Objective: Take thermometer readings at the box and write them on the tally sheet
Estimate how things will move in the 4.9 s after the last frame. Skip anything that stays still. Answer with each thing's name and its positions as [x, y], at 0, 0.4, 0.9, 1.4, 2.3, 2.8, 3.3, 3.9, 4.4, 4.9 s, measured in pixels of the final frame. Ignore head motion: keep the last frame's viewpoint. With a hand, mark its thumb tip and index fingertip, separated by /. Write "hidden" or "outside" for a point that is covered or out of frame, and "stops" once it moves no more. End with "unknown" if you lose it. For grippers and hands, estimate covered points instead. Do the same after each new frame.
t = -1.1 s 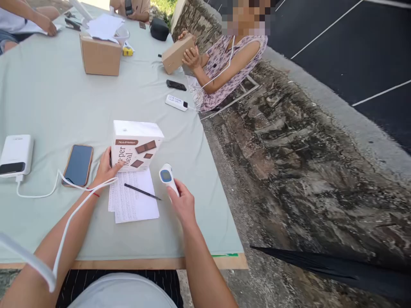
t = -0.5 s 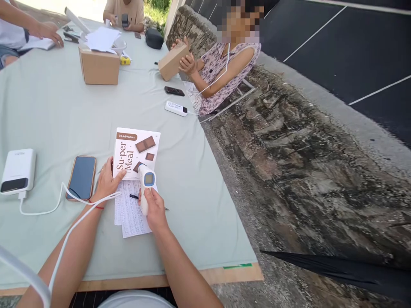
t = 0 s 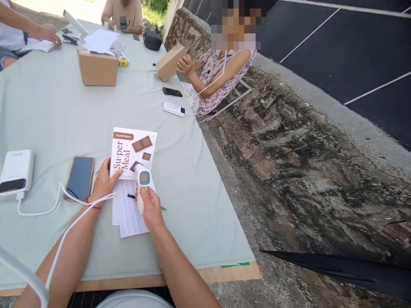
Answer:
white Super Meal box: [132, 153] [133, 153] [132, 152] [131, 151] [127, 147] [127, 148] [137, 152] [138, 152] stops
white and blue infrared thermometer: [143, 182] [142, 182] [151, 182] [164, 186] [178, 190] stops
black pen: [132, 197] [132, 197] [132, 197] [132, 197] [132, 197] [142, 197] [181, 214] [165, 210] stops
paper tally sheets: [130, 214] [130, 214] [130, 214] [130, 214] [134, 204] [135, 196] [139, 199] stops
left hand: [122, 169]/[114, 157] [123, 170]/[114, 157] [123, 169]/[114, 156] [123, 168]/[112, 155] [117, 168]/[106, 152] [121, 168]/[109, 153] [127, 173]/[114, 153] [128, 175]/[117, 153] [135, 187]/[118, 154] [132, 183]/[118, 154]
right hand: [141, 186]/[138, 195] [141, 185]/[137, 194] [148, 187]/[145, 196] [161, 192]/[156, 198] [136, 235]/[140, 204] [146, 204]/[146, 193] [164, 202]/[167, 204] [148, 206]/[145, 207] stops

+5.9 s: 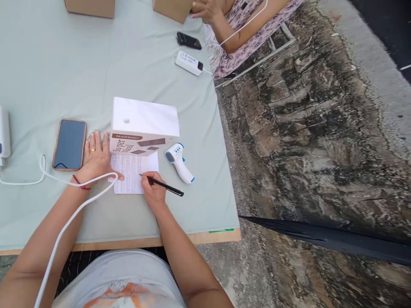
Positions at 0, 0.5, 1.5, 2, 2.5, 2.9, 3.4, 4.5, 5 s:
right hand: [144, 177]/[142, 177] [143, 177]/[142, 178] [144, 176]/[142, 178] [144, 176]/[142, 178] [145, 177]/[143, 177] [144, 176]/[143, 177] [145, 177]/[143, 178] [157, 172]/[155, 161] [156, 175]/[149, 163]

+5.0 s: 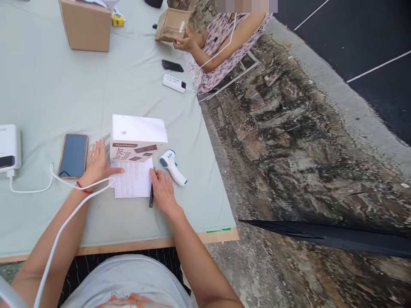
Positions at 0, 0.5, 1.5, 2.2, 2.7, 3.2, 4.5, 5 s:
white Super Meal box: [138, 139] [135, 138] [128, 136] [128, 136] [128, 137] hidden [138, 137] [138, 137]
white and blue infrared thermometer: [172, 167] [167, 162] [139, 165] [138, 166] [138, 166] [172, 159] [174, 167] [174, 167]
black pen: [152, 189] [157, 175] [157, 175] [157, 175] [157, 175] [157, 175] [159, 191] [160, 188]
right hand: [153, 181]/[146, 170] [164, 170]/[171, 164] [135, 168]/[134, 175] [133, 169]/[134, 174] [133, 169]/[133, 174] [166, 165]/[175, 158] [146, 182]/[143, 176] [142, 182]/[140, 182]

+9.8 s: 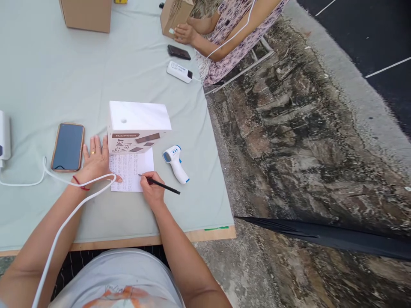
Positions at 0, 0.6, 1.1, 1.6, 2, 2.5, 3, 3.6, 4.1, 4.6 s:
white Super Meal box: [138, 128] [138, 128] [138, 128] [134, 126] [130, 125] [129, 126] [128, 126] [127, 128] [138, 127] [135, 128]
white and blue infrared thermometer: [175, 163] [175, 163] [175, 163] [170, 162] [149, 161] [141, 159] [140, 160] [143, 162] [172, 156] [178, 162]
black pen: [160, 184] [157, 185] [146, 181] [160, 175] stops
right hand: [143, 178]/[142, 179] [143, 178]/[142, 179] [157, 174]/[149, 165] [165, 168]/[173, 162] [145, 168]/[141, 171] [135, 162]/[133, 165] [135, 162]/[133, 165] [137, 165]/[135, 163] [163, 164]/[169, 156] [162, 173]/[167, 169]

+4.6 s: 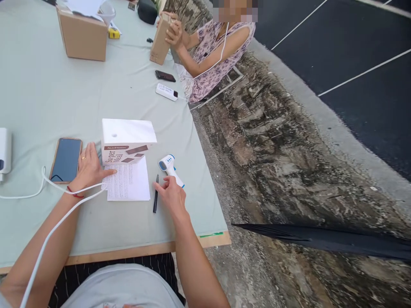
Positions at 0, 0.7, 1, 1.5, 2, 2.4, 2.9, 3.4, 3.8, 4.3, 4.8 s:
left hand: [116, 171]/[98, 142] [118, 189]/[98, 150] [118, 190]/[99, 151] [117, 189]/[99, 151] [120, 188]/[99, 151] [118, 189]/[99, 151] stops
right hand: [157, 183]/[162, 179] [149, 184]/[143, 180] [137, 188]/[137, 187] [135, 188]/[135, 189] [135, 189]/[135, 190] [135, 188]/[135, 189] [136, 189]/[135, 191] [136, 188]/[136, 189] stops

